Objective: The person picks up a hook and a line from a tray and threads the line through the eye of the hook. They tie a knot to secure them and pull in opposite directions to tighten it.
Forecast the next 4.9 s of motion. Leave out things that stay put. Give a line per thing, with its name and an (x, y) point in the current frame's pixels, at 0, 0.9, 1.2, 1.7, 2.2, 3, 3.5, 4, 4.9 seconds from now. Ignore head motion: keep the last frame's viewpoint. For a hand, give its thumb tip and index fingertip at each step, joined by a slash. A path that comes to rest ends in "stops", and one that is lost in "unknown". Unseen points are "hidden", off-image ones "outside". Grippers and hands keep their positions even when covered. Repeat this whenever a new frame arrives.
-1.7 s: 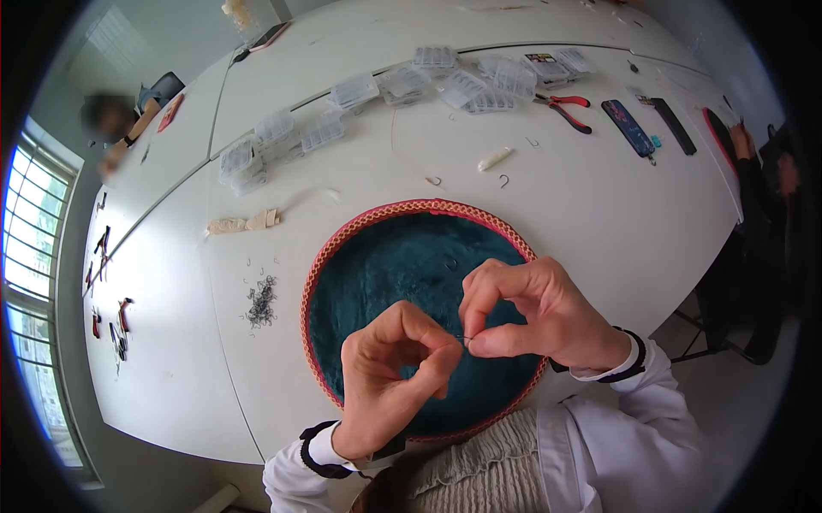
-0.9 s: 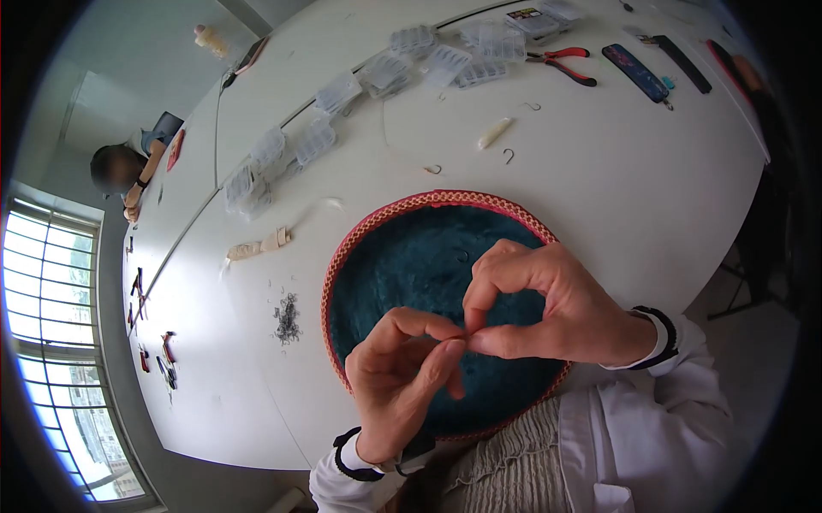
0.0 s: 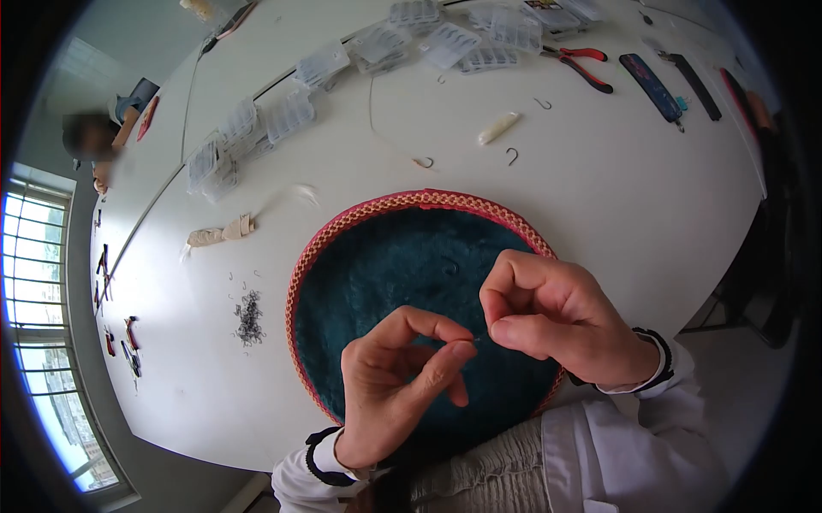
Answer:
small fishing hook with thin clear line: (475, 340) (474, 338) (473, 343) (471, 345) (473, 349) (477, 348) (464, 344) (458, 349) (453, 340)
left hand: (461, 349)/(458, 335) (459, 349)/(451, 336) (461, 357)/(449, 345) (452, 356)/(440, 348) (462, 362)/(447, 356) (456, 360)/(451, 350) (448, 353)/(442, 354) (444, 358)/(435, 359) (442, 358)/(434, 356)
right hand: (498, 326)/(504, 326) (488, 328)/(492, 326) (484, 334)/(487, 332) (483, 340)/(484, 338) (486, 344)/(488, 339) (485, 347)/(489, 340) (482, 339)/(485, 334) (478, 353)/(471, 345) (461, 378)/(456, 333)

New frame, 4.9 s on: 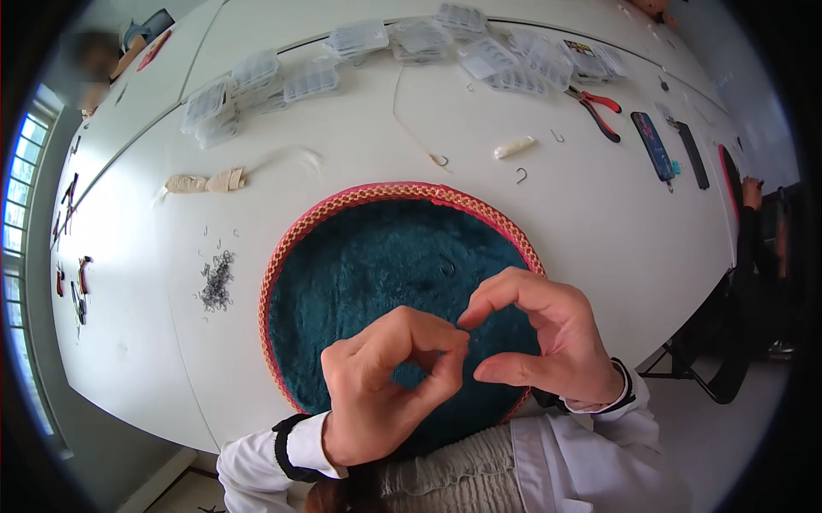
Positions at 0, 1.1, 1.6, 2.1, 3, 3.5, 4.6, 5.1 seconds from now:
small fishing hook with thin clear line: (467, 333) (470, 339) (476, 337) (487, 337) (479, 357) (480, 351) (477, 344) (474, 352)
left hand: (452, 351)/(448, 348) (451, 348)/(448, 335) (456, 347)/(451, 340) (454, 344)/(451, 335) (452, 355)/(447, 345) (457, 364)/(455, 353) (462, 356)/(455, 347) (463, 365)/(453, 357)
right hand: (477, 371)/(476, 327) (502, 323)/(514, 330) (492, 342)/(497, 335) (502, 336)/(509, 333) (491, 349)/(493, 351) (491, 347)/(495, 347) (484, 342)/(492, 340) (480, 347)/(500, 335)

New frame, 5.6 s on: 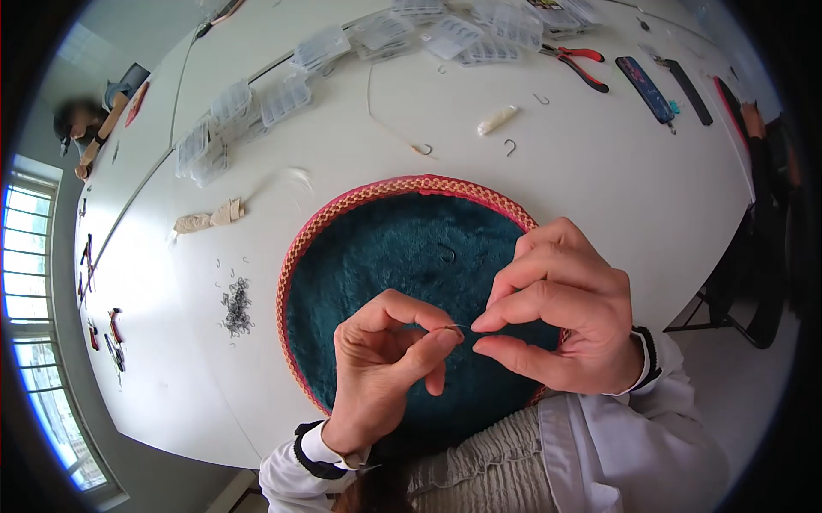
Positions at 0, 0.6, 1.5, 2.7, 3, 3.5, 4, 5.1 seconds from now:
small fishing hook with thin clear line: (457, 326) (469, 338) (474, 334) (475, 331) (472, 336) (469, 345) stops
left hand: (450, 336)/(442, 331) (459, 345)/(452, 335) (463, 348)/(455, 336) (459, 344)/(448, 329) (460, 349)/(450, 335) (456, 351)/(449, 345) (456, 357)/(448, 351) (456, 350)/(453, 341)
right hand: (491, 339)/(493, 323) (491, 334)/(497, 327) (493, 336)/(504, 328) (484, 333)/(484, 331) (492, 336)/(508, 331) (491, 339)/(500, 335) (477, 341)/(457, 344) (478, 338)/(468, 345)

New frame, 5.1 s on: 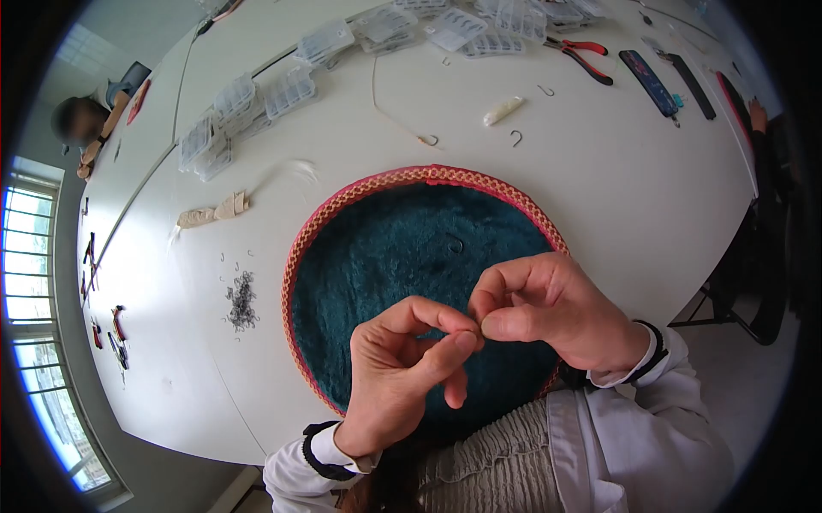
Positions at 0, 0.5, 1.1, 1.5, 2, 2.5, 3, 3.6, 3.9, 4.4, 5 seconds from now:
small fishing hook with thin clear line: (480, 333) (481, 329) (476, 342) (473, 351) (476, 347) (473, 347) (476, 346) (471, 349) (472, 349) (467, 356) (469, 346)
left hand: (467, 339)/(464, 331) (469, 346)/(460, 328) (451, 347)/(446, 335) (452, 355)/(449, 343) (461, 355)/(453, 350) (460, 352)/(459, 348) (462, 353)/(452, 352) (457, 360)/(447, 355) (457, 360)/(447, 356) (459, 363)/(444, 364) (449, 362)/(447, 359)
right hand: (489, 326)/(478, 334) (495, 332)/(514, 324) (504, 341)/(511, 334) (511, 345)/(511, 352) (501, 339)/(503, 337) (496, 343)/(498, 338) (494, 346)/(503, 331) (489, 349)/(493, 336) stops

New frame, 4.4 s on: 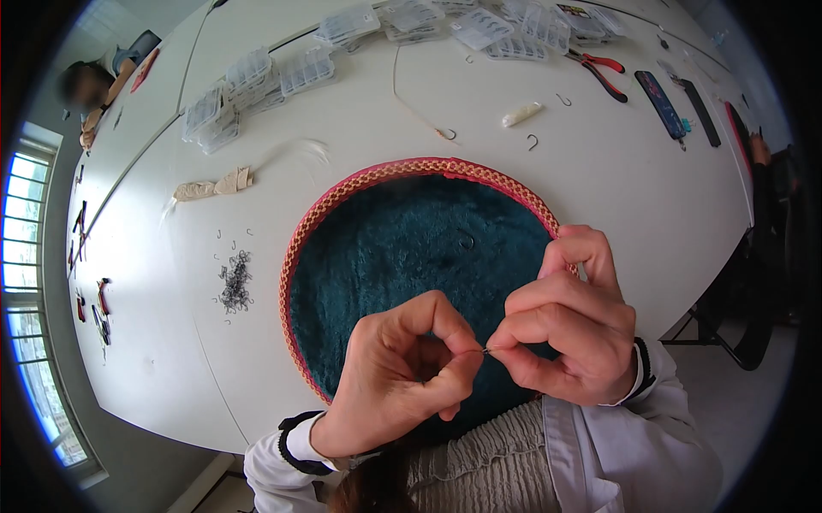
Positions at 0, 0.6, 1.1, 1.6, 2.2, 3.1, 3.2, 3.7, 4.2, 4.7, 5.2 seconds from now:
small fishing hook with thin clear line: (485, 351) (486, 342) (491, 344) (497, 342) (491, 333) (494, 327) (491, 327) (486, 328) (491, 332) (489, 335) (490, 341)
left hand: (477, 359)/(462, 359) (461, 357)/(465, 355) (459, 360)/(477, 366) (486, 350)/(480, 314) (480, 343)/(481, 323) (474, 340)/(476, 332) (469, 338)/(474, 333) (466, 333)/(466, 338) (476, 343)/(470, 341) (478, 350)/(466, 343) (474, 355)/(467, 344)
right hand: (502, 346)/(510, 334) (503, 348)/(511, 335) (500, 337)/(492, 339) (510, 329)/(483, 333) (499, 336)/(501, 328) (505, 312)/(506, 303) (507, 315)/(506, 303) (508, 327)/(497, 312) (512, 321)/(511, 316) (505, 323)/(510, 320) (506, 324)/(510, 326)

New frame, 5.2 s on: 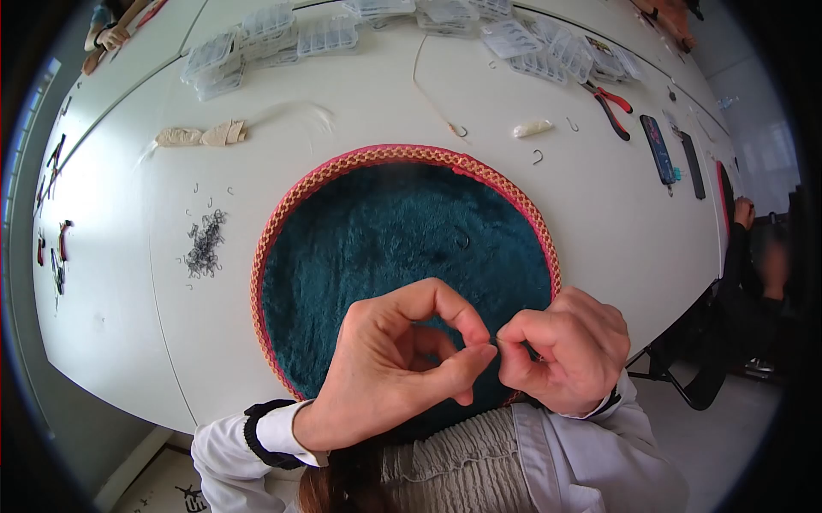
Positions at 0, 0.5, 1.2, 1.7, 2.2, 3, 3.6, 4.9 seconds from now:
small fishing hook with thin clear line: (495, 342) (494, 337) (488, 337) (492, 340) (490, 346) (485, 334) (489, 340) (478, 335)
left hand: (477, 356)/(472, 344) (463, 343)/(465, 332) (466, 349)/(457, 336) (470, 349)/(466, 341) (465, 360)/(468, 357) (470, 341)/(463, 337) (463, 354)/(467, 352) (466, 342)/(455, 346)
right hand: (510, 328)/(518, 330) (502, 334)/(514, 333) (506, 327)/(517, 322) (500, 337)/(511, 329) (497, 345)/(503, 339) (498, 340)/(497, 327) (500, 342)/(502, 338) (495, 337)/(499, 324)

